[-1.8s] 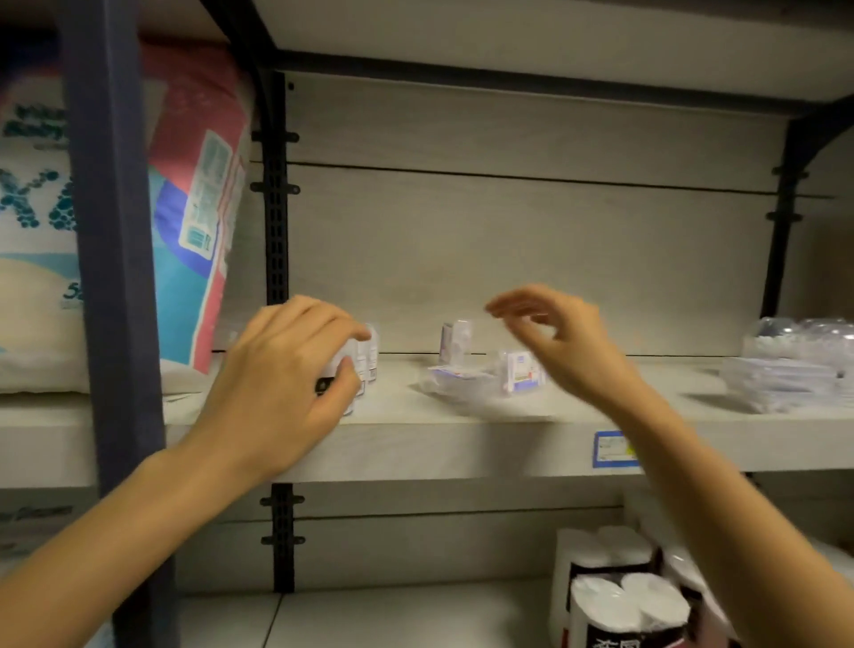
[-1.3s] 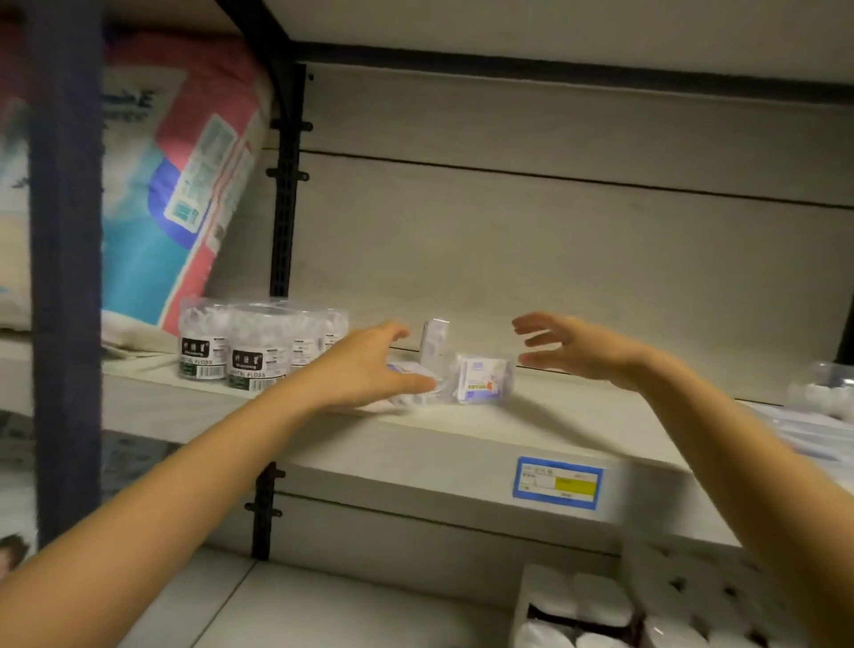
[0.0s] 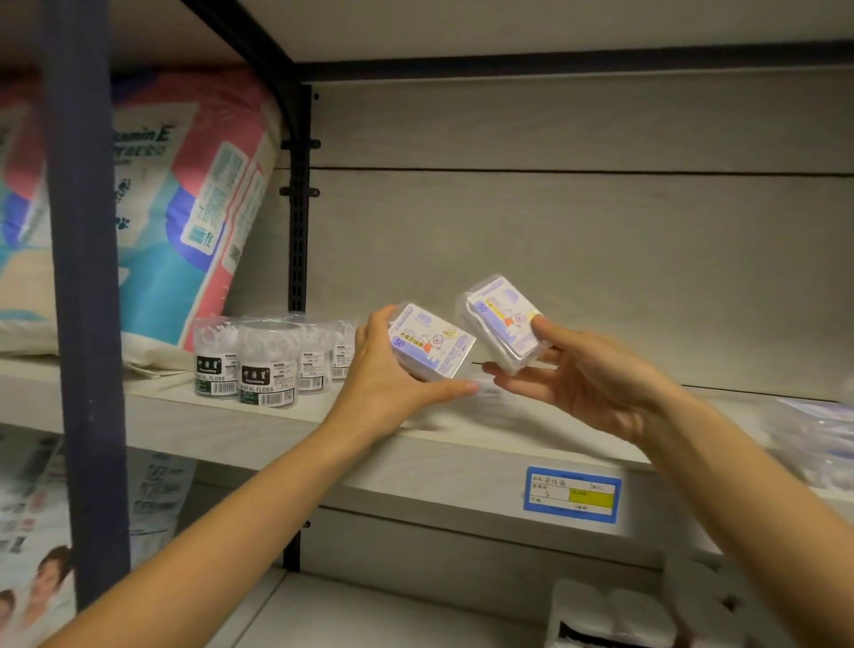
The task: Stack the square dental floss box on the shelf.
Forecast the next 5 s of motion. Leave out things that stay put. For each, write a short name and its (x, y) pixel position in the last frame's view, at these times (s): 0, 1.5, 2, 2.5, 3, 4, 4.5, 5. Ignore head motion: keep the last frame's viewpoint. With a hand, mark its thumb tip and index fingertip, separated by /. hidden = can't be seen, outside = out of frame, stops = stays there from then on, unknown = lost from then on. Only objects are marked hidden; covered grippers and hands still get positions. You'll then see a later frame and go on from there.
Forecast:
square dental floss box: (430, 342) (647, 348) (719, 360) (725, 371) (723, 383) (837, 460) stops
square dental floss box: (503, 321) outside (828, 390) (852, 394) (757, 368) stops
square dental floss box: hidden (511, 389) (511, 389) (511, 389) (511, 389) (511, 389) (511, 389) (481, 386)
square dental floss box: (817, 425) (817, 425) (817, 425) (844, 435) (764, 397) stops
square dental floss box: (821, 462) (821, 462) (821, 462) (841, 471) (768, 425) stops
left hand: (479, 386)/(413, 301) (756, 406)/(613, 306) (852, 421)/(686, 312) outside/(702, 324) outside/(682, 338) (779, 448)/(750, 470) (483, 393)/(500, 412) (408, 362)/(418, 374)
right hand: (523, 323)/(497, 337) outside outside/(833, 386) outside/(811, 370) (791, 426)/(760, 313) outside (587, 403)/(560, 389) (479, 398)/(484, 373)

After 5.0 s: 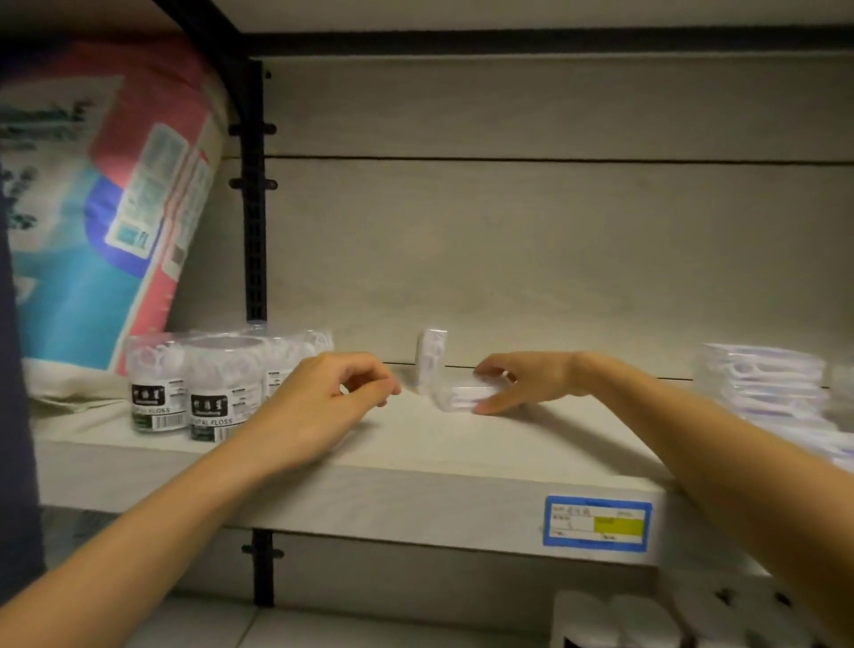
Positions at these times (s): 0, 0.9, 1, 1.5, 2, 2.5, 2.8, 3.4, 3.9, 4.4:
square dental floss box: (471, 394) (404, 405) (395, 400) (381, 400) (467, 400) (658, 416) (822, 422) outside (847, 367) (831, 384)
square dental floss box: (431, 359) (431, 359) (431, 359) (474, 345) (637, 385) outside outside (837, 424) stops
left hand: (396, 377)/(408, 390) (398, 460)/(396, 378) (388, 455)/(381, 369) (370, 460)/(362, 375) (458, 462)/(452, 377) (680, 495)/(640, 381) outside/(802, 384) outside/(850, 382) outside/(837, 355) outside/(793, 358)
right hand: (472, 408)/(472, 378) (457, 321)/(464, 317) (426, 329)/(455, 321) (483, 345)/(484, 336) (631, 348)/(605, 340) outside/(821, 358) outside (800, 386)/(786, 400) outside outside

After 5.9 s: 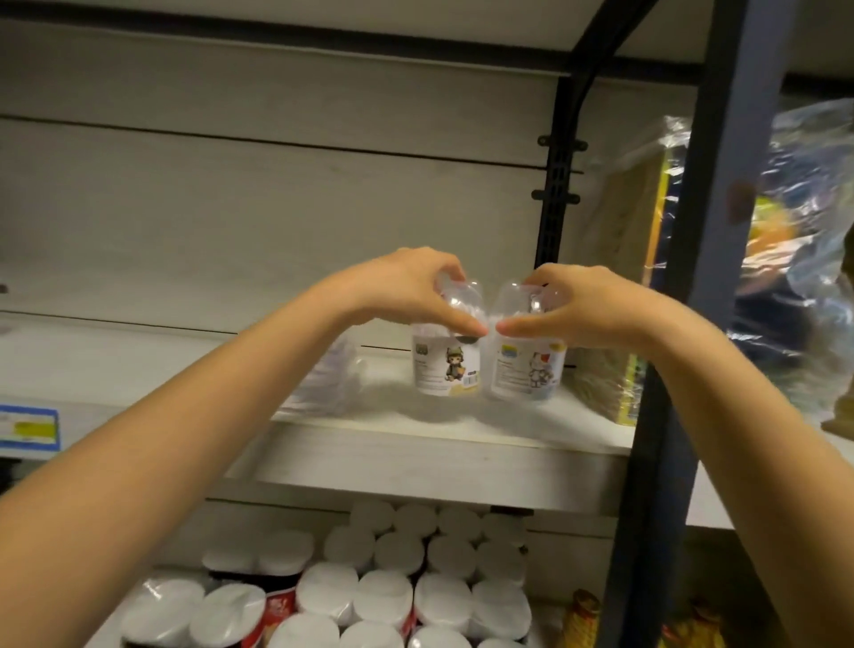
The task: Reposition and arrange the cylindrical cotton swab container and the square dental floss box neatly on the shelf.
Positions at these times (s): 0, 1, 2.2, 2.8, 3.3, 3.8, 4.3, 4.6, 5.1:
cotton swab container with green cartoon figure: (447, 347) outside outside (19, 313) stops
cotton swab container with white cat label: (528, 350) outside (39, 321) (96, 321) stops
cotton swab container with green cartoon figure: hidden hidden hidden hidden hidden (423, 353) (452, 357) (450, 349) (310, 248)
cotton swab container with white cat label: hidden hidden hidden hidden (504, 355) (504, 355) (509, 362) (512, 350) (412, 248)
left hand: (493, 326)/(473, 281) outside/(10, 232) outside/(15, 263) (12, 286)/(49, 252) (119, 261)/(109, 273) (413, 289)/(408, 285) (465, 338)/(456, 304) (465, 341)/(455, 302) (325, 218)/(344, 198)
right hand: (491, 326)/(517, 282) outside/(70, 231) (37, 302)/(65, 269) (65, 288)/(103, 252) (141, 295)/(141, 294) (487, 316)/(499, 285) (484, 348)/(502, 312) (482, 334)/(503, 294) (369, 202)/(407, 169)

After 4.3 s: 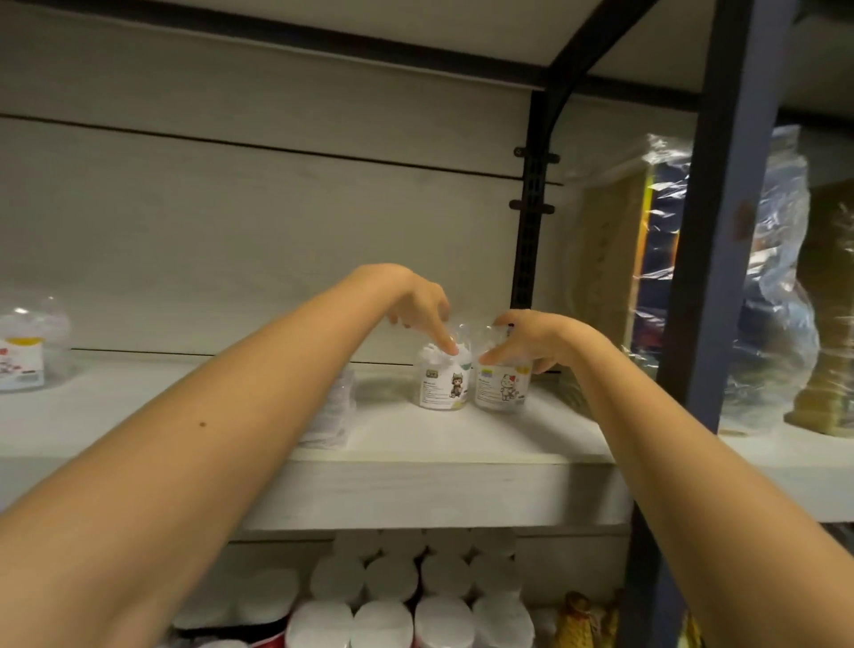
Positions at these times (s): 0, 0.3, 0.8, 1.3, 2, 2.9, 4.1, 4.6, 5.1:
cotton swab container with green cartoon figure: (444, 370) (442, 363) (323, 266) outside outside outside stops
cotton swab container with white cat label: (503, 373) (507, 362) (435, 265) outside outside outside stops
round black-label dental floss jar: outside outside outside outside outside outside outside (81, 384) (105, 382)
left hand: (460, 352)/(444, 315) (460, 355)/(443, 314) (345, 234)/(350, 210) outside outside outside outside outside/(18, 301) outside/(37, 310)
right hand: (478, 360)/(490, 322) (478, 347)/(492, 304) (396, 216)/(414, 180) outside/(35, 170) outside outside outside (11, 354)/(76, 313) (79, 347)/(101, 319)

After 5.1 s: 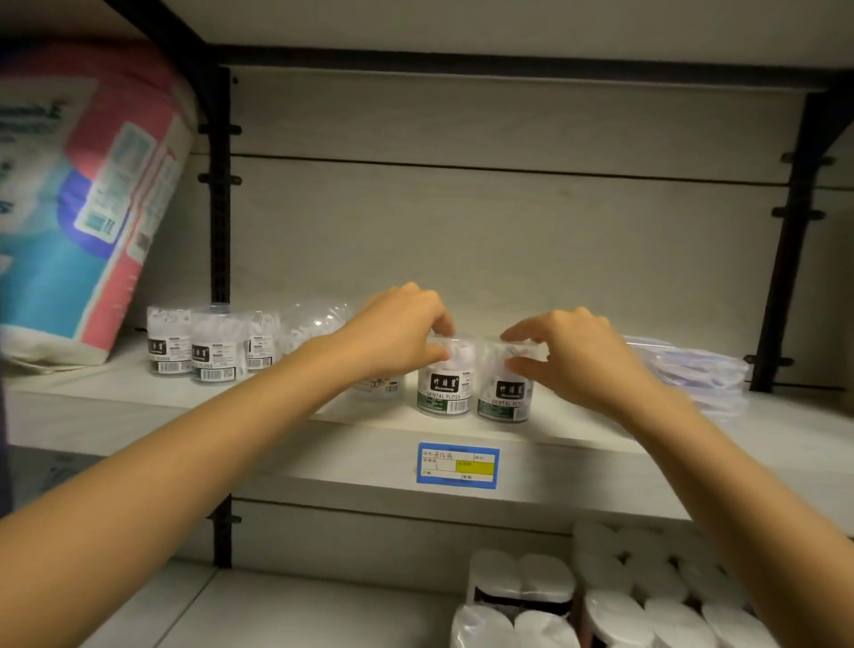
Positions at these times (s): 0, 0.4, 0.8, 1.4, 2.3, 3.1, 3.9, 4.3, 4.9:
round black-label dental floss jar: (446, 377) (441, 360) (438, 361) (438, 361) (438, 361) hidden hidden hidden hidden
round black-label dental floss jar: (507, 382) (489, 365) (494, 370) stops
round black-label dental floss jar: (169, 341) (169, 341) (169, 341) (169, 341) (70, 311) (416, 373) (436, 372) (426, 366) (426, 366)
round black-label dental floss jar: (218, 347) (218, 347) (218, 347) (218, 347) (136, 319) (480, 380) (492, 377) (483, 377) (483, 377)
left hand: (454, 343)/(455, 322) (443, 337)/(445, 317) (364, 289)/(363, 293) (179, 289)/(181, 294) (96, 267)/(135, 284) (451, 332)/(429, 307) (443, 337)/(446, 324) (372, 315)/(373, 325) (181, 295)/(193, 297)
right hand: (505, 354)/(498, 330) (491, 343)/(486, 326) (444, 336)/(437, 334) (180, 307)/(212, 286) (108, 284)/(166, 275) (469, 342)/(467, 317) (496, 350)/(486, 333) (443, 349)/(433, 343) (214, 317)/(218, 309)

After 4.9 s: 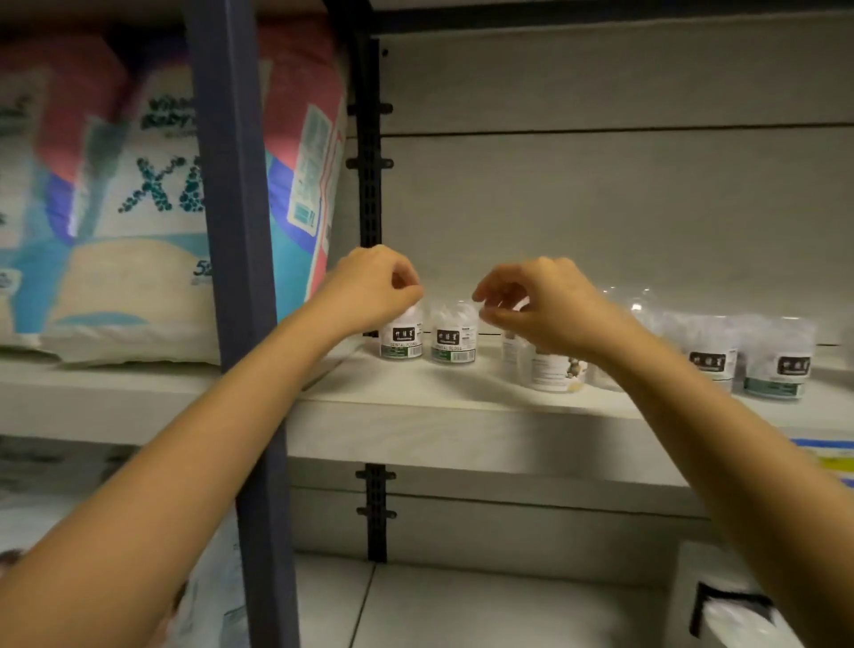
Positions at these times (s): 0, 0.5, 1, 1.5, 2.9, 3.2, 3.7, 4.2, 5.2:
round black-label dental floss jar: (400, 333) (400, 330) (405, 292) (463, 340) (754, 369) (748, 364) stops
round black-label dental floss jar: (454, 333) (453, 334) (458, 297) (550, 327) (834, 372) (825, 368) stops
left hand: (419, 286)/(420, 288) (420, 305)/(401, 295) (435, 258)/(403, 246) (512, 289)/(474, 296) (812, 345)/(779, 303) (822, 341)/(779, 287) outside outside outside
right hand: (480, 308)/(471, 299) (429, 312)/(446, 292) (438, 273)/(442, 245) (544, 286)/(499, 262) outside/(843, 312) outside outside outside outside

